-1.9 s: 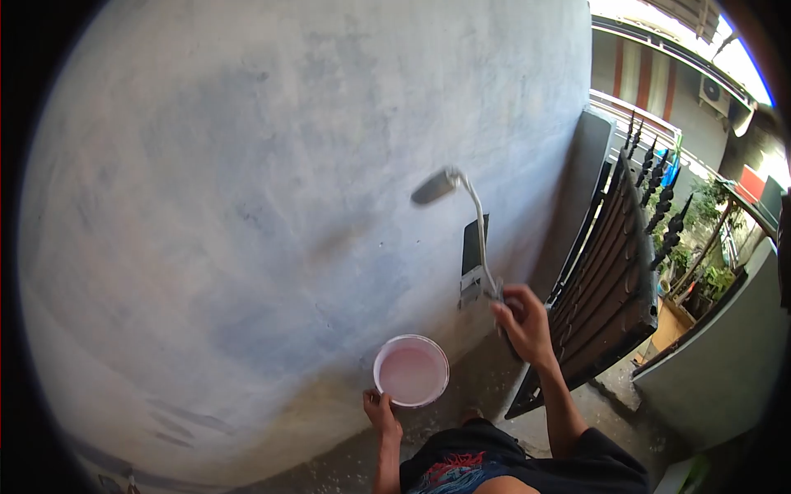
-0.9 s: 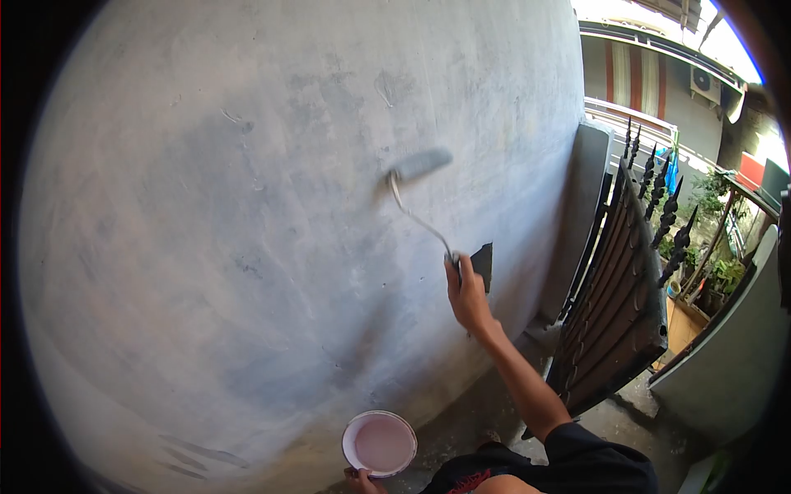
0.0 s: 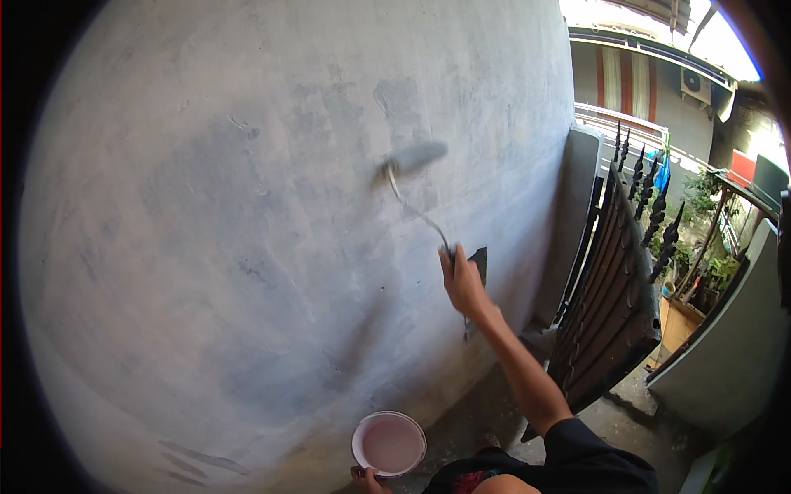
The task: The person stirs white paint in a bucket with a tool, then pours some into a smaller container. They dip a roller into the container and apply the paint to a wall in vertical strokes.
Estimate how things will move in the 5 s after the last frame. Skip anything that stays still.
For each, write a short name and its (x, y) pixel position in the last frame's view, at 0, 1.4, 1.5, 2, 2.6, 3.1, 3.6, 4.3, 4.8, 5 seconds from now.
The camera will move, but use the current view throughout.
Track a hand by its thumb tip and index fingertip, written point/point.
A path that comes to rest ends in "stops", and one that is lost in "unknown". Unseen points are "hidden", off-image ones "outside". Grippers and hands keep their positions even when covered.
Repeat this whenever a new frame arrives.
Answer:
paint roller: (423, 217) (418, 213) (415, 242) (416, 233) (395, 171) (391, 206) (402, 154) (417, 217) (404, 225) (414, 281)
small pinkish-white paint bucket: (389, 445) (397, 448) (399, 449) (400, 446) (399, 450) (399, 459) (388, 457) (401, 437) (391, 447) (390, 449)
left hand: (365, 470)/(357, 468) (379, 477)/(369, 475) (378, 477)/(369, 475) (381, 474)/(372, 473) (379, 478)/(369, 478) (381, 488)/(372, 488) (369, 486)/(361, 486) (382, 464)/(374, 459) (377, 473)/(368, 469) (374, 475)/(367, 472)
right hand: (441, 256)/(453, 252) (442, 253)/(454, 256) (438, 279)/(448, 282) (442, 271)/(452, 271) (427, 209)/(441, 216) (406, 242)/(419, 252) (431, 185)/(423, 213) (445, 242)/(453, 277) (428, 255)/(431, 286) (439, 304)/(441, 329)

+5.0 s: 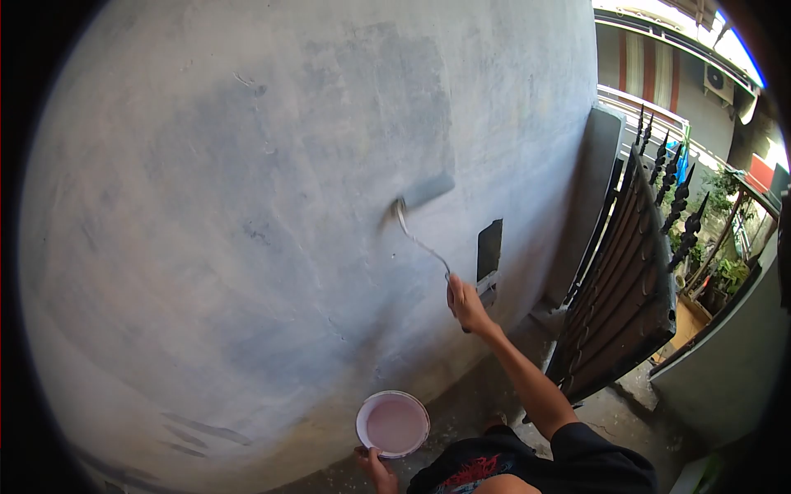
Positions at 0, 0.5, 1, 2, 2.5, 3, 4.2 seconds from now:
paint roller: (428, 249) (431, 244) (437, 306) (453, 319) (447, 319) (451, 282) (462, 222)
small pinkish-white paint bucket: (393, 424) (395, 423) (388, 433) (411, 446) (409, 455) (407, 455) (418, 433)
left hand: (375, 450)/(368, 447) (376, 449)/(368, 445) (372, 461)/(362, 456) (406, 478)/(393, 475) (407, 487)/(396, 484) (403, 487)/(390, 483) (411, 466)/(390, 459)
right hand: (452, 275)/(452, 301) (457, 271)/(458, 300) (457, 325)/(456, 348) (475, 333)/(481, 352) (469, 335)/(473, 355) (475, 303)/(476, 328) (488, 248)/(490, 278)

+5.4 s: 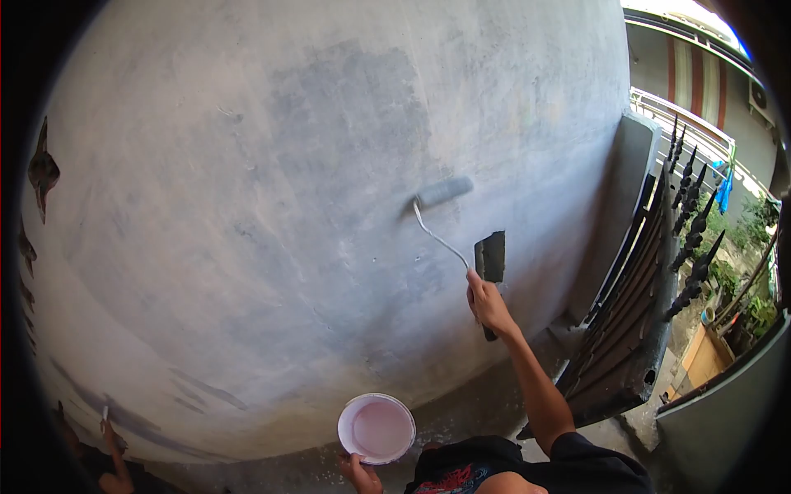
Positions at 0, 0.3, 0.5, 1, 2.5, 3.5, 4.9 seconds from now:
paint roller: (449, 247) (446, 253) (446, 279) (449, 281) (464, 276) (465, 319) (526, 230)
small pinkish-white paint bucket: (377, 429) (379, 423) (378, 422) (376, 420) (374, 431) (380, 423) (403, 381)
left hand: (359, 456)/(347, 446) (359, 452)/(347, 444) (359, 449)/(348, 442) (358, 446)/(347, 437) (359, 458)/(350, 450) (364, 451)/(354, 441) (376, 411)/(367, 405)
right hand: (472, 272)/(474, 303) (469, 279)/(470, 309) (468, 300)/(468, 330) (470, 303)/(469, 330) (482, 298)/(480, 322) (483, 334)/(481, 358) (542, 258)/(534, 288)

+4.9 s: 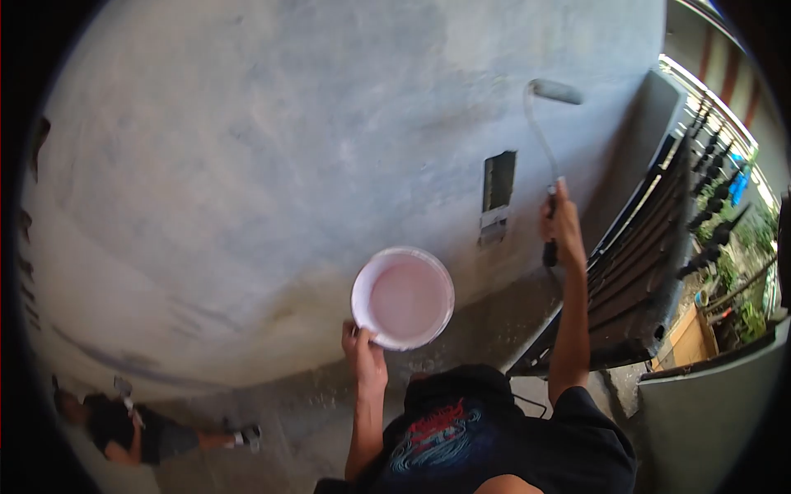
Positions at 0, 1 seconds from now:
paint roller: (546, 151) (496, 242)
small pinkish-white paint bucket: (403, 298) (420, 246)
left hand: (372, 329)/(363, 323) (392, 265)/(382, 262)
right hand: (561, 182)/(549, 213) (533, 271)/(533, 251)

